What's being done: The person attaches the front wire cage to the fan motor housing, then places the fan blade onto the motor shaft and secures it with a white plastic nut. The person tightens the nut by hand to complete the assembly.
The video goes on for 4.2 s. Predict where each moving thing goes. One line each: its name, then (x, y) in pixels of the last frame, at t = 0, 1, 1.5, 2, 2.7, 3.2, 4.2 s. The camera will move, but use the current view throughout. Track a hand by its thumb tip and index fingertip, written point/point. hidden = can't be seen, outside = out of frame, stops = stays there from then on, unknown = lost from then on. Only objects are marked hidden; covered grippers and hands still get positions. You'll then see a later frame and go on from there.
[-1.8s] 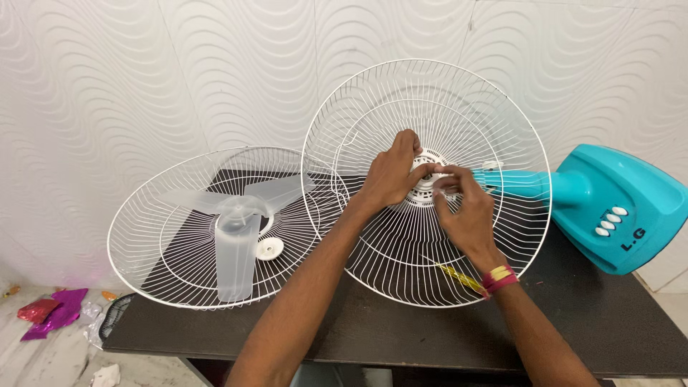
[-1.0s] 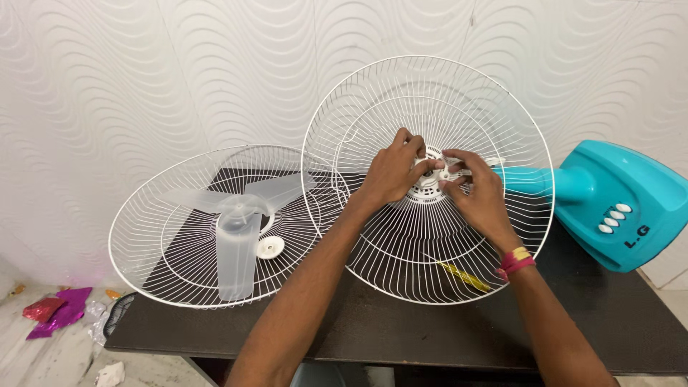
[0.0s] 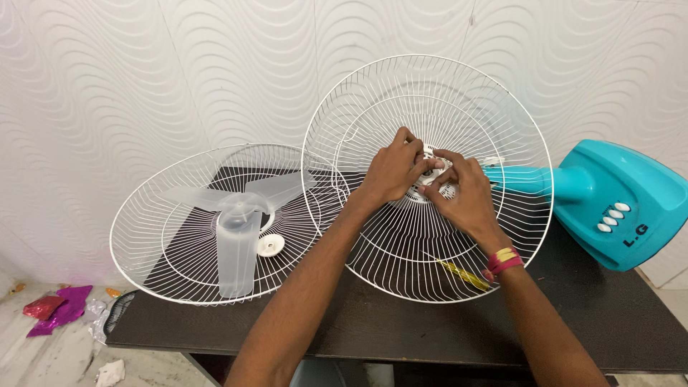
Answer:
right hand: (422, 191)/(437, 154) (420, 189)/(432, 154) (420, 188)/(427, 156) (421, 185)/(438, 164) (424, 198)/(436, 160) (422, 195)/(435, 160) (437, 190)/(437, 161)

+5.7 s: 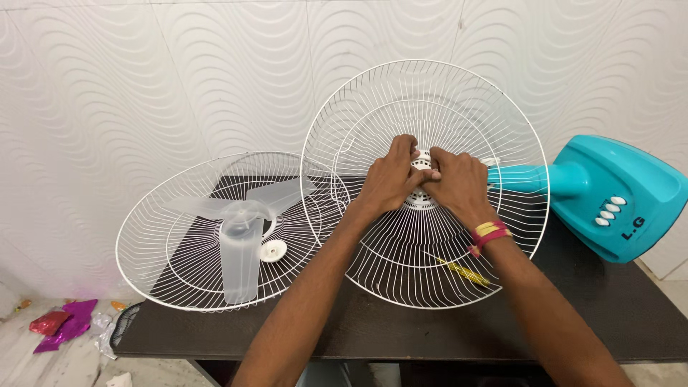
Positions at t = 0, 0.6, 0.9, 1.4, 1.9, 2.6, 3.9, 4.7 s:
left hand: (439, 174)/(412, 149) (436, 169)/(413, 144) (429, 168)/(411, 149) (441, 172)/(412, 149) (436, 170)/(412, 145) (431, 171)/(412, 149) (443, 182)/(417, 162) (425, 199)/(405, 172)
right hand: (423, 179)/(436, 172) (421, 192)/(420, 163) (412, 189)/(417, 160) (423, 172)/(433, 175) (421, 200)/(418, 167) (422, 197)/(416, 164) (428, 174)/(437, 173) (425, 215)/(435, 174)

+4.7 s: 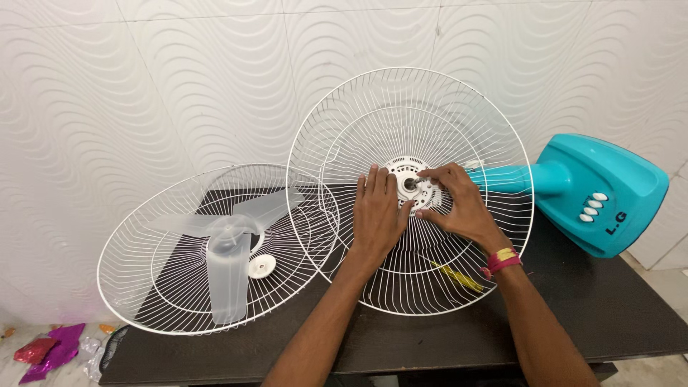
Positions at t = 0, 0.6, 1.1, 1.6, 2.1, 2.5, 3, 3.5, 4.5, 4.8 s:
left hand: (412, 202)/(391, 177) (409, 200)/(393, 179) (401, 198)/(399, 176) (394, 204)/(399, 177) (397, 200)/(408, 173) (390, 190)/(408, 169) (408, 205)/(387, 180) (393, 203)/(386, 185) (378, 208)/(390, 187) (379, 212)/(389, 182)
right hand: (413, 219)/(421, 177) (416, 208)/(421, 178) (430, 192)/(426, 185) (431, 193)/(422, 186) (426, 202)/(419, 195) (421, 209)/(419, 196) (418, 196)/(428, 173) (415, 197)/(406, 165) (410, 197)/(418, 169) (399, 202)/(421, 176)

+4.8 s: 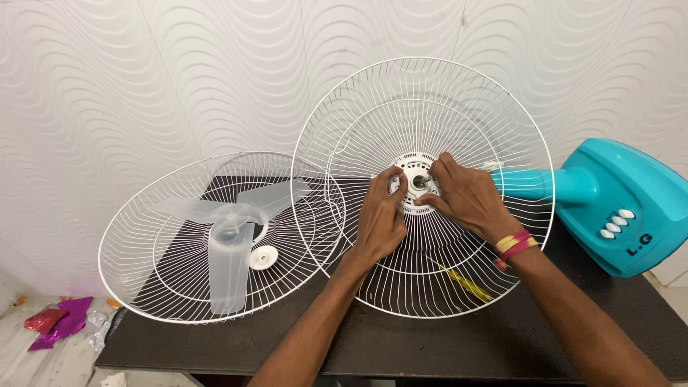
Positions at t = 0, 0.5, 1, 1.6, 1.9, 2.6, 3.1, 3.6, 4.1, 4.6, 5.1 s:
left hand: (393, 211)/(406, 181) (391, 212)/(408, 172) (396, 210)/(415, 171) (402, 200)/(424, 167) (402, 198)/(425, 169) (408, 204)/(416, 168) (410, 188)/(410, 170) (408, 188)/(410, 168) (352, 204)/(357, 183) (234, 213)/(227, 203) (238, 222)/(193, 225)
right hand: (414, 203)/(439, 176) (402, 195)/(437, 186) (404, 195)/(434, 193) (406, 191)/(434, 199) (407, 191)/(432, 200) (420, 195)/(441, 188) (441, 202)/(432, 164) (436, 202)/(432, 162) (432, 201)/(432, 164) stops

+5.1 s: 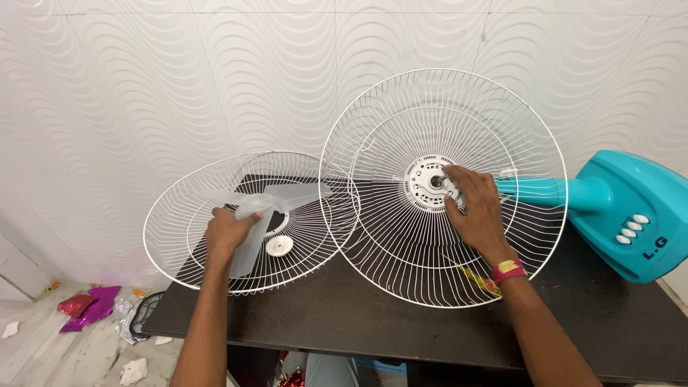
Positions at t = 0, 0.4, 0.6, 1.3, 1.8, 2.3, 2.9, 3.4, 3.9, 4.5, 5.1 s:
translucent three-blade fan propeller: (254, 214) (209, 148) (241, 133) (404, 161) (415, 175) (415, 177) (399, 168) (420, 163) (445, 183) (447, 181) (446, 177)
left hand: (261, 216)/(219, 217) (216, 180)/(219, 199) (247, 169)/(252, 180) (386, 191)/(396, 197) (406, 200)/(414, 208) (404, 197)/(420, 208) (389, 188)/(415, 206) (413, 177)/(416, 181) (437, 193)/(431, 185) (440, 190)/(432, 181) (440, 186)/(430, 176)
right hand: (447, 199)/(446, 169) (446, 200)/(446, 171) (446, 201)/(447, 171) (447, 202)/(454, 181) (447, 196)/(460, 165) (448, 196)/(453, 175) (471, 191)/(469, 188) (458, 202)/(455, 196) (468, 196)/(463, 182) (471, 189)/(465, 186) (471, 188)/(464, 187)

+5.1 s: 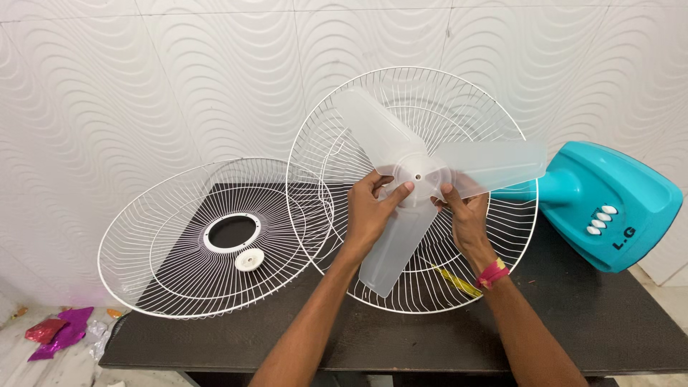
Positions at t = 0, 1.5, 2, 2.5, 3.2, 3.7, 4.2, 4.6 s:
left hand: (411, 186)/(402, 176) (423, 197)/(392, 156) (419, 227)/(416, 178) (415, 230)/(418, 196) (408, 231)/(410, 195) (411, 235)/(410, 201) (413, 233)/(409, 198) (428, 237)/(401, 194)
right hand: (443, 187)/(437, 185) (429, 198)/(434, 168) (423, 203)/(436, 173) (423, 202)/(432, 173) (415, 208)/(433, 172) (415, 212)/(433, 177) (418, 210)/(431, 182) (420, 190)/(427, 176)

